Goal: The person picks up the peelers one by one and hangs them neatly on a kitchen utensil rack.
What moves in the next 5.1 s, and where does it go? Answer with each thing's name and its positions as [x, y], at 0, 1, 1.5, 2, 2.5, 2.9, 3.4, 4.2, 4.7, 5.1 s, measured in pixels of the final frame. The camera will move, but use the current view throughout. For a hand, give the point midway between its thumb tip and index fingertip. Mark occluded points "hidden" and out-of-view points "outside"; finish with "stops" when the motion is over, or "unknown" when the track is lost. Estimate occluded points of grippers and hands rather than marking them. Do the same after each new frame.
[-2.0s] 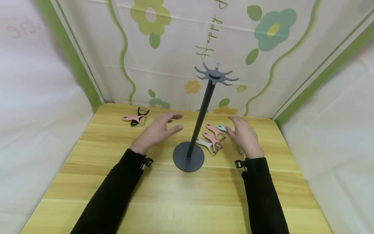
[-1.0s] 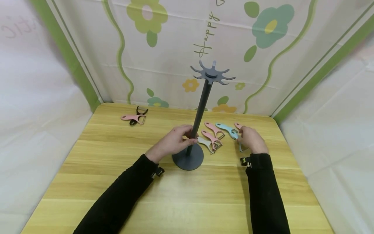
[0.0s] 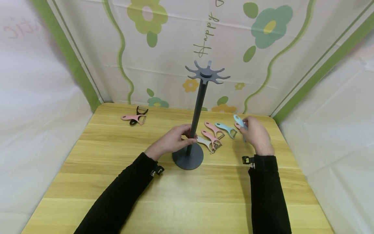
light blue peeler: [242, 124] [233, 94] [226, 79] [220, 74] [211, 78] [210, 84] [209, 85] [205, 85] stops
right hand: [242, 126] [233, 93] [227, 77] [222, 73] [214, 76] [211, 78] [209, 85] [210, 91] [213, 100] [215, 104]

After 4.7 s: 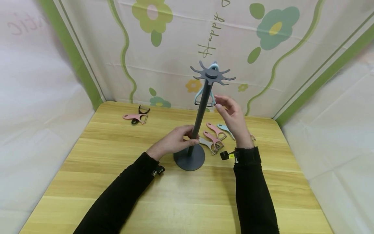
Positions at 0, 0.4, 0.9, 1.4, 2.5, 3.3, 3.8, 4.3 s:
light blue peeler: [227, 130] [227, 130] [227, 130] [227, 130] [227, 129] [228, 125] [229, 117] [232, 110]
right hand: [216, 101] [218, 105] [224, 109] [226, 114] [230, 129] [230, 127] [232, 120] [234, 114]

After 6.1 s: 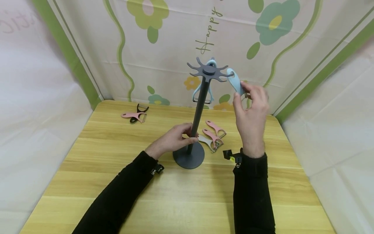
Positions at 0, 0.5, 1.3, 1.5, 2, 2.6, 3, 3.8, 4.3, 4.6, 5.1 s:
light blue peeler: [238, 86] [239, 79] [238, 76] [234, 78] [230, 82] [224, 88] [219, 89] stops
right hand: [240, 87] [242, 80] [239, 76] [236, 77] [232, 82] [225, 88] [221, 90] [234, 90] [240, 92] [242, 95] [244, 98]

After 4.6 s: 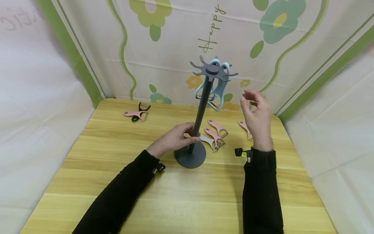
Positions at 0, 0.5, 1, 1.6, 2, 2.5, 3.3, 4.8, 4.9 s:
pink peeler: [246, 129] [246, 129] [246, 129] [246, 129] [246, 129] [245, 127] [244, 130] [248, 105] [249, 103]
right hand: [245, 94] [247, 97] [248, 105] [247, 115] [246, 119] [247, 125] [246, 132] [251, 105] [252, 104]

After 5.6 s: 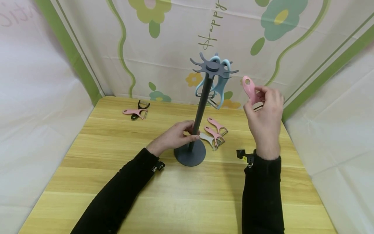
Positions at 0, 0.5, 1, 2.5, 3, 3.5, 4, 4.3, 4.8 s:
dark gray utensil rack: [202, 107] [201, 107] [201, 107] [201, 107] [202, 107] [204, 105] [190, 94] [183, 90] [183, 89]
pink peeler: [252, 93] [250, 91] [250, 90] [232, 91] [228, 93] [200, 67] stops
left hand: [199, 137] [199, 136] [199, 137] [199, 137] [199, 137] [200, 135] [190, 122] [185, 118] [184, 118]
right hand: [256, 95] [253, 92] [253, 90] [235, 90] [231, 93] [231, 92] [226, 91] [218, 97] [219, 109]

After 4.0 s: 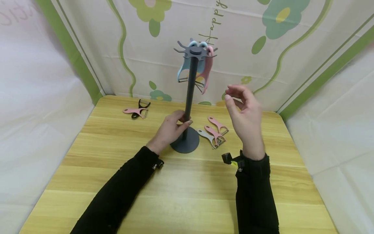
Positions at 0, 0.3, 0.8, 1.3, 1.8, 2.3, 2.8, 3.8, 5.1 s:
dark gray utensil rack: [191, 94] [183, 89] [183, 89] [185, 89] [192, 94] stops
pink peeler: [219, 125] [219, 125] [219, 125] [219, 125] [217, 123] [219, 125] [221, 121] [224, 99] [229, 82]
right hand: [227, 91] [219, 97] [219, 108] [218, 117] [220, 124] [222, 130] [222, 126] [227, 103] [232, 87]

